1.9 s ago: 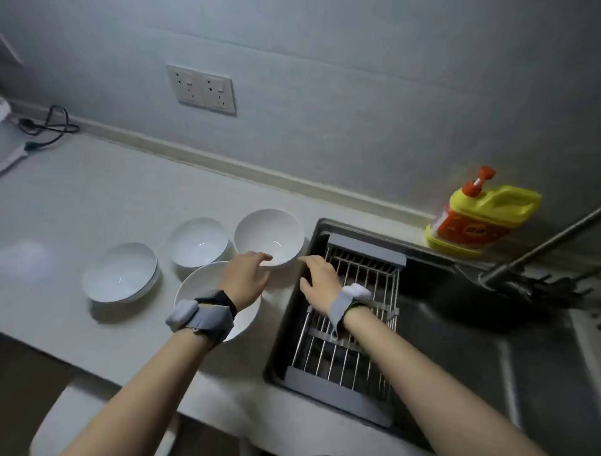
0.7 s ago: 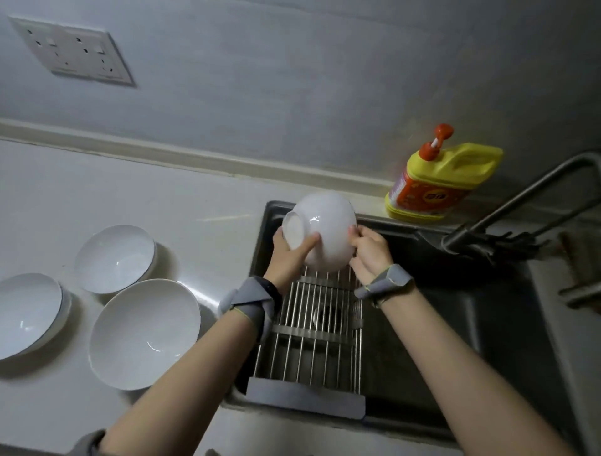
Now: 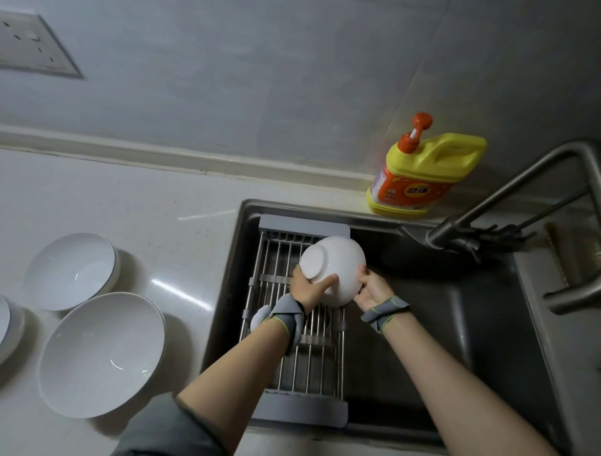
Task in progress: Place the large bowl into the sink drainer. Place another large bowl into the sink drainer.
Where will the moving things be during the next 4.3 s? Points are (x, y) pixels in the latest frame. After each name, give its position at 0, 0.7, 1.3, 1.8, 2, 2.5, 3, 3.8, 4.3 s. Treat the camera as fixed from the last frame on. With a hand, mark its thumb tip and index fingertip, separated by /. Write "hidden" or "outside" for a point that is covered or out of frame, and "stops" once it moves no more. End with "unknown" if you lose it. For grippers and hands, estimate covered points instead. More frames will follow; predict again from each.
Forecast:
large white bowl: (101, 354) (101, 354) (101, 354) (101, 354) (110, 349) (263, 310) (332, 348) (341, 350) (340, 349)
left hand: (339, 278)/(320, 265) (334, 291)/(324, 272) (248, 290)/(249, 278) (133, 406)/(128, 393) (114, 403)/(111, 417) (243, 322)/(238, 287) (339, 364)/(311, 319) (351, 369)/(322, 321) (351, 363)/(321, 319)
right hand: (357, 268)/(354, 266) (364, 270)/(361, 270) (265, 277)/(254, 276) (174, 352)/(166, 346) (189, 348)/(180, 362) (283, 325)/(281, 322) (352, 360)/(344, 351) (363, 358)/(353, 354) (364, 354)/(354, 353)

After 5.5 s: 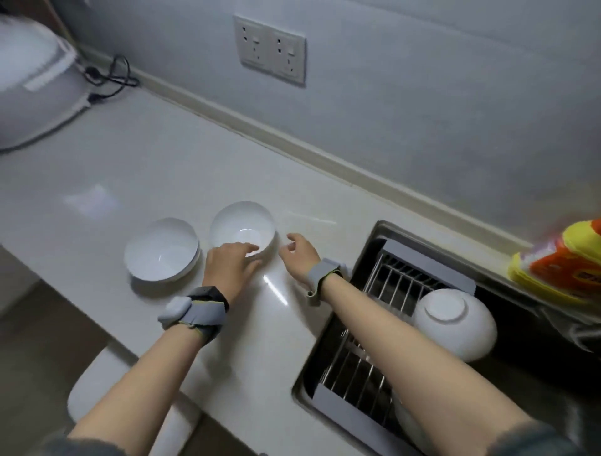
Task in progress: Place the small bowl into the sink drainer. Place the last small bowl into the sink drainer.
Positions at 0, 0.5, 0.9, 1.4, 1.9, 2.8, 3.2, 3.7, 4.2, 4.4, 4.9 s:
small white bowl: (242, 228) (288, 228) (401, 267) (388, 283) stops
small white bowl: (162, 250) (162, 250) (162, 250) (162, 250) (162, 250) (162, 250) (166, 247) (301, 290) (367, 344) (357, 346) (350, 347)
left hand: (256, 257)/(255, 252) (283, 240)/(285, 247) (388, 256)/(395, 265) (373, 277)/(382, 280) (372, 267)/(371, 267) (213, 270)/(218, 252) (172, 279)/(174, 278) (281, 305)/(284, 313) (353, 347)/(354, 350) (343, 346)/(349, 347) (334, 342)/(332, 342)
right hand: (280, 248)/(286, 238) (315, 244)/(305, 240) (415, 257)/(424, 258) (392, 277)/(409, 283) (384, 282)/(407, 280) (300, 267)/(290, 262) (238, 297)/(231, 293) (323, 295)/(312, 300) (384, 339)/(395, 333) (374, 345)/(384, 343) (352, 345)/(378, 344)

